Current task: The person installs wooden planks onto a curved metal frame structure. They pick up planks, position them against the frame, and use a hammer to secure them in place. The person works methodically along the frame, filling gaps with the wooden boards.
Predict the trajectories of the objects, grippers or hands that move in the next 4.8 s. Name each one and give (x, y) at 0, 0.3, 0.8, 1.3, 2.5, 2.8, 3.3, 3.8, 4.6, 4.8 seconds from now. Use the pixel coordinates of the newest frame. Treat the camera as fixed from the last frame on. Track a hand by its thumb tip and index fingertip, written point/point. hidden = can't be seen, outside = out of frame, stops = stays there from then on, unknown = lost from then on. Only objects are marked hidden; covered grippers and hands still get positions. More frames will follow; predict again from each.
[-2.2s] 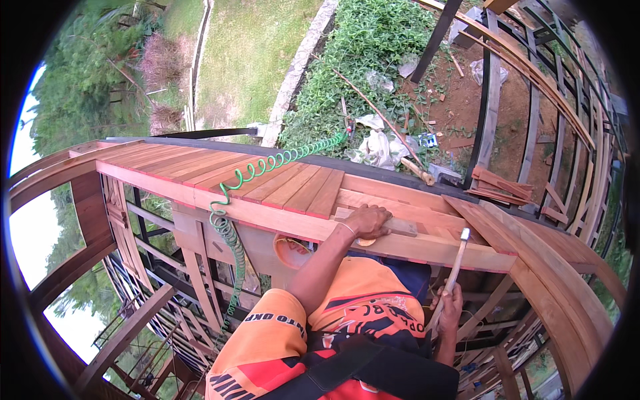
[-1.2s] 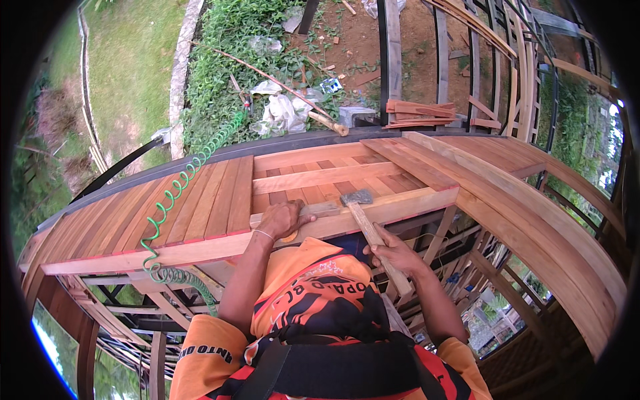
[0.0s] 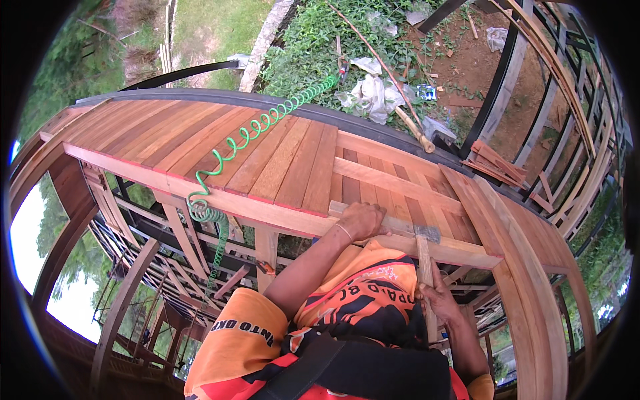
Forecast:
hatchet with wooden handle: (427, 272) (458, 243) (432, 192) (420, 171) (417, 190) (410, 202) (415, 204) (429, 194) (408, 158) (416, 152)
short wooden tapping block: (372, 219) (383, 213) (365, 160) (368, 154) (362, 173) (362, 175) (362, 175) (366, 171) (388, 149) (366, 144)
left hand: (390, 234)/(377, 217) (402, 227)/(390, 209) (379, 173)/(374, 156) (377, 167)/(378, 151) (374, 184)/(369, 170) (374, 186)/(368, 173) (372, 184)/(368, 171) (378, 184)/(373, 170) (391, 155)/(387, 150) (371, 148)/(372, 142)
right hand: (419, 289)/(431, 257) (456, 248)/(462, 232) (434, 197)/(430, 191) (420, 177)/(418, 171) (418, 200)/(423, 195) (415, 211)/(415, 206) (421, 212)/(422, 207) (430, 202)/(430, 198) (409, 165)/(413, 164) (416, 160)/(421, 158)

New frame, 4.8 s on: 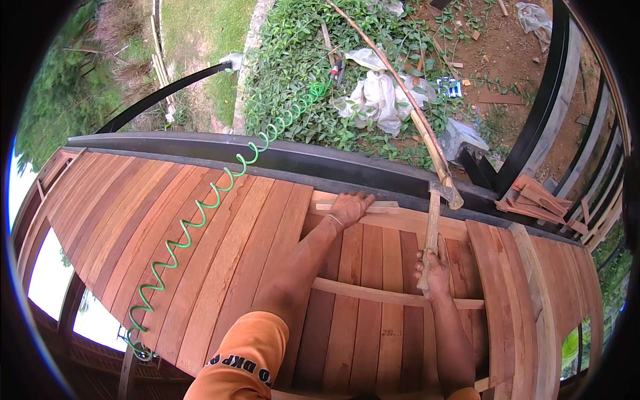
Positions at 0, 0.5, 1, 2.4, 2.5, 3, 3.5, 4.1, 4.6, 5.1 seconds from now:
hatchet with wooden handle: (432, 230) (423, 230) (415, 235) (400, 238) (403, 240) (459, 262) (433, 398) outside outside outside
short wooden tapping block: (358, 205) (352, 198) (350, 200) (350, 199) (349, 200) (387, 289) (336, 373) outside (332, 381) (332, 378)
left hand: (365, 211)/(368, 200) (364, 209)/(363, 190) (358, 211)/(360, 194) (357, 210)/(359, 194) (357, 209)/(359, 193) (408, 301)/(401, 278) (351, 388)/(348, 368) outside (348, 398)/(355, 381) (345, 393)/(336, 370)
right hand: (429, 249)/(438, 234) (420, 251)/(429, 236) (414, 256)/(421, 240) (402, 255)/(409, 241) (404, 256)/(410, 242) (458, 285)/(453, 280) outside outside outside outside

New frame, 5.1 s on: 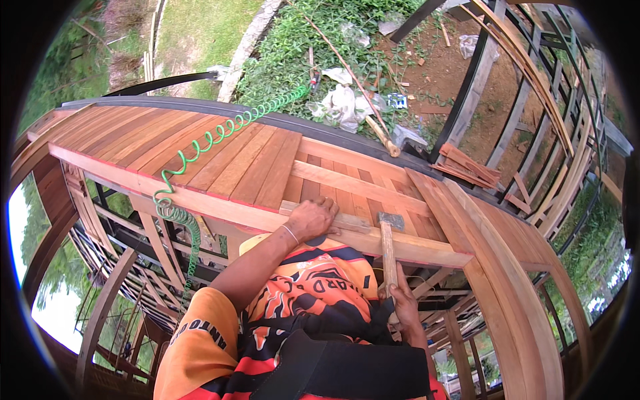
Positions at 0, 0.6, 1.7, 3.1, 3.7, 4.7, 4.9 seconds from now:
hatchet with wooden handle: (389, 262) (415, 268) (385, 266) (286, 186) (281, 199) (276, 195) (287, 174)
short wooden tapping block: (327, 217) (328, 215) (326, 216) (240, 240) (212, 207) (212, 208) (210, 201)
left hand: (338, 233)/(329, 210) (341, 231)/(331, 211) (338, 230)/(328, 212) (250, 252)/(239, 241) (235, 201)/(222, 208) (235, 203)/(220, 208) (233, 201)/(218, 204)
right hand: (392, 285)/(398, 263) (414, 288)/(422, 272) (394, 293)/(402, 272) (322, 216)/(314, 182) (319, 225)/(306, 194) (312, 225)/(297, 190) (321, 206)/(316, 175)

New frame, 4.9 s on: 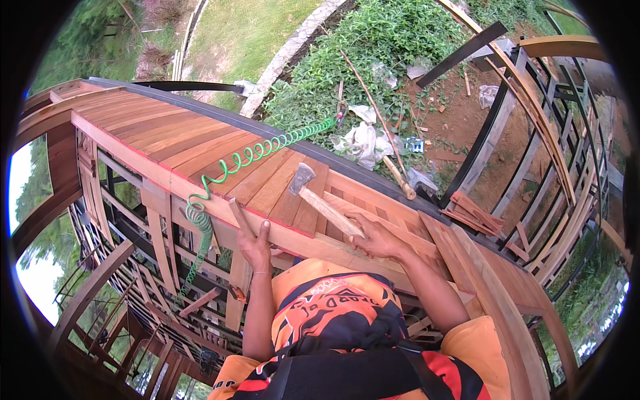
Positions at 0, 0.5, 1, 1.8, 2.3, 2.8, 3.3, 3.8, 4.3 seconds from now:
hatchet with wooden handle: (323, 206) (339, 163) (334, 170) (395, 185) (442, 309) (460, 337) (477, 297) (465, 320) (469, 340)
short wooden tapping block: (243, 221) (236, 235) (233, 243) (340, 230) (394, 221) (438, 259) (449, 263) (448, 260) (443, 342)
left hand: (267, 224)/(250, 225) (262, 237)/(243, 233) (258, 244)/(238, 246) (293, 216)/(267, 191) (393, 210)/(398, 212) (443, 261)/(443, 259) (455, 279)/(457, 266) (445, 275)/(442, 268) (420, 358)/(438, 339)
right hand: (353, 240)/(350, 210) (347, 176)/(346, 165) (343, 181)/(342, 169) (389, 214)/(393, 202) (431, 334)/(441, 327) (448, 354)/(460, 347) (465, 330)/(481, 317) (438, 334)/(445, 333) (441, 346)/(455, 342)

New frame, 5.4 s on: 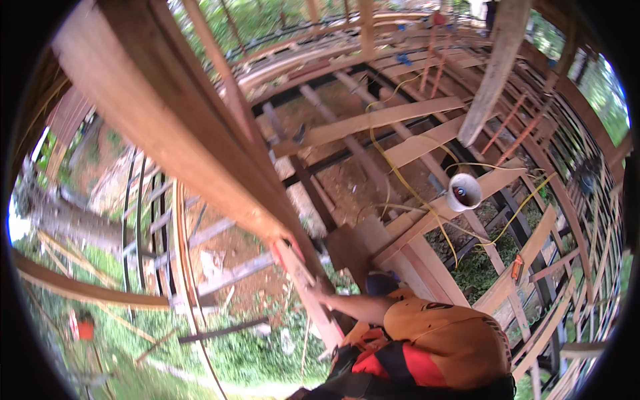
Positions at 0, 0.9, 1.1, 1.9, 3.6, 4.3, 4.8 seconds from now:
left hand: (315, 382)/(316, 380) (312, 383)/(303, 377) (266, 397)/(249, 376) (279, 225)/(260, 196) (351, 298)/(340, 273) (331, 289)/(328, 278) (298, 324)/(291, 324)
right hand: (306, 286)/(315, 278) (303, 286)/(303, 271) (283, 332)/(276, 325) (295, 311)/(289, 295) (401, 244)/(401, 242) (488, 183)/(490, 184) (391, 259)/(391, 259)

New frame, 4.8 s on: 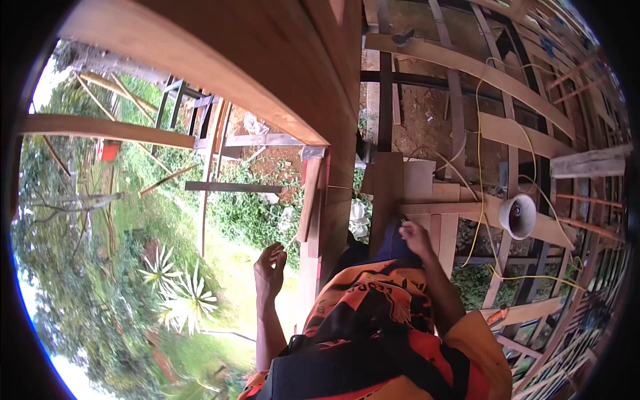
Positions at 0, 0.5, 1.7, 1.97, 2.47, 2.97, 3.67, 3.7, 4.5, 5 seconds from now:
hatchet with wooden handle: (308, 190) (310, 192) (291, 266) (279, 288) (266, 297) (268, 288) (279, 277) (278, 274) (275, 182) (284, 200)
left hand: (289, 252)/(284, 244) (334, 244)/(316, 236) (330, 220)/(332, 222) (335, 217)/(330, 222) (333, 221)/(330, 217) (334, 221)/(331, 220) (325, 227)/(327, 223) (322, 230)/(325, 227) (334, 214)/(332, 214) (337, 212)/(336, 212)
right hand: (421, 227)/(421, 226) (326, 201)/(353, 179) (350, 273)/(344, 247) (327, 295)/(332, 276) (313, 305)/(316, 292) (313, 294)/(317, 288) (314, 284)/(326, 277) (312, 280)/(325, 273) (284, 182)/(290, 177) (306, 192)/(306, 185)

